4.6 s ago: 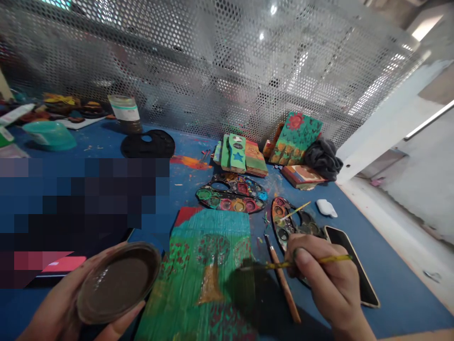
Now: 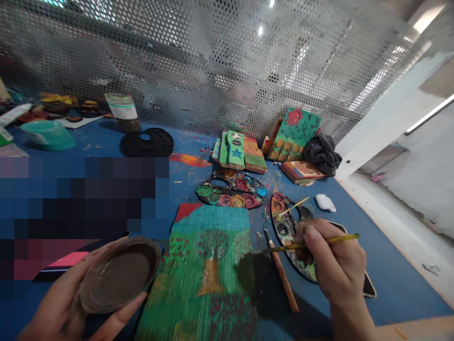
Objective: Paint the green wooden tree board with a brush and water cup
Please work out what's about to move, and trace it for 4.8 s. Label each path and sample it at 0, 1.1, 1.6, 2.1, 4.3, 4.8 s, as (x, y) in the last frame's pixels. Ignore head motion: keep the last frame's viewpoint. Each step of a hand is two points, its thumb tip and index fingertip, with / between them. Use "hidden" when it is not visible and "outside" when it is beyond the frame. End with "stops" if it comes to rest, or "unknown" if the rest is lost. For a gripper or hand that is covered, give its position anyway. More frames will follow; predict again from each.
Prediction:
thin yellow paintbrush: (304, 245) (300, 252) (300, 252) (273, 229) (233, 279) (242, 261)
right hand: (303, 228)/(302, 253) (300, 237)/(301, 264) (299, 238)/(301, 265) (280, 234)/(269, 237) (244, 277)/(234, 291) (250, 259)/(241, 273)

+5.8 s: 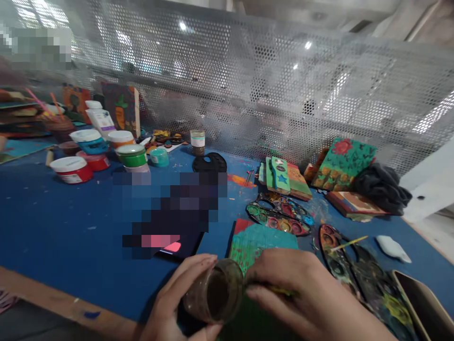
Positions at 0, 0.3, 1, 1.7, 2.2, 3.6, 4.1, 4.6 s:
clear cup of murky water: (215, 293) (213, 295) (214, 289) (214, 289) (213, 289) hidden (210, 273) (211, 276)
thin yellow paintbrush: (266, 287) (265, 287) (270, 293) (271, 293) (271, 293) (239, 300) (228, 290) (286, 286)
left hand: (207, 308)/(205, 265) (210, 313)/(206, 265) (213, 308)/(215, 260) stops
right hand: (245, 295)/(245, 308) (249, 291)/(251, 308) (249, 291)/(250, 309) (249, 288)/(253, 309) (250, 291)/(255, 314) (244, 322)/outside outside (289, 317)/(281, 330)

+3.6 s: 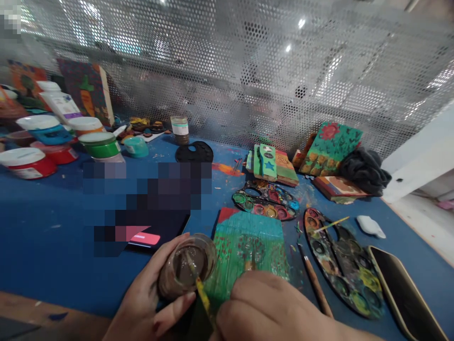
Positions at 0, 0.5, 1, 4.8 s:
thin yellow paintbrush: (204, 297) (202, 283) (249, 282) (370, 261)
right hand: (203, 323)/outside outside (238, 323)/(243, 327) (332, 261)/(323, 271)

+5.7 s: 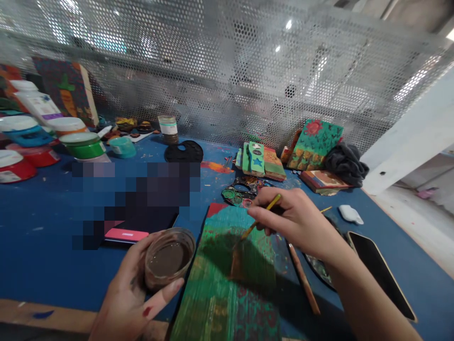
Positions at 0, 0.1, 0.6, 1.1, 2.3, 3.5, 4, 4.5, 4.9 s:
thin yellow paintbrush: (257, 222) (247, 233) (231, 237) (229, 241) (238, 243) (248, 245) (243, 240) (246, 247) (246, 243)
right hand: (246, 215)/(257, 224) (239, 223)/(251, 233) (225, 233)/(235, 243) (221, 236)/(232, 245) (227, 244)/(240, 251) (232, 247)/(248, 255) (233, 230)/(248, 243) (234, 234)/(251, 245) (237, 228)/(254, 243)

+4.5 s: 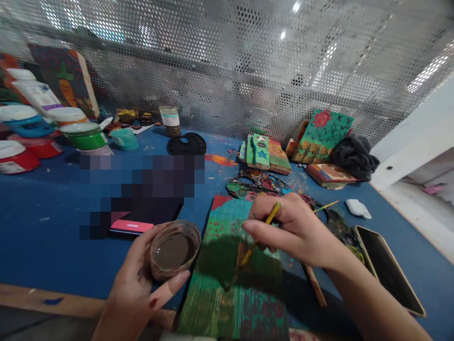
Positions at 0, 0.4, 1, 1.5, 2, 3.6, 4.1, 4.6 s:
clear cup of murky water: (175, 251) (175, 251) (175, 252) (174, 252) (177, 251) (212, 173) hidden hidden
thin yellow paintbrush: (258, 239) (259, 234) (238, 234) (246, 236) (378, 139) hidden (344, 305) (344, 305)
green wooden board with painted tree: (238, 262) (238, 262) (238, 262) (238, 262) (238, 262) (238, 262) (252, 261) (253, 289)
left hand: (191, 264)/(167, 228) (190, 264)/(167, 228) (189, 264)/(168, 229) (187, 264)/(167, 230) (183, 262)/(167, 227) (196, 179)/(207, 183) (101, 187)/(175, 155) unknown
right hand: (241, 225)/(259, 236) (245, 219)/(262, 235) (228, 226)/(241, 237) (243, 210)/(256, 226) (377, 149)/(357, 142) (294, 211)/(283, 200) (372, 239)/(331, 195) (329, 223)/(322, 177)

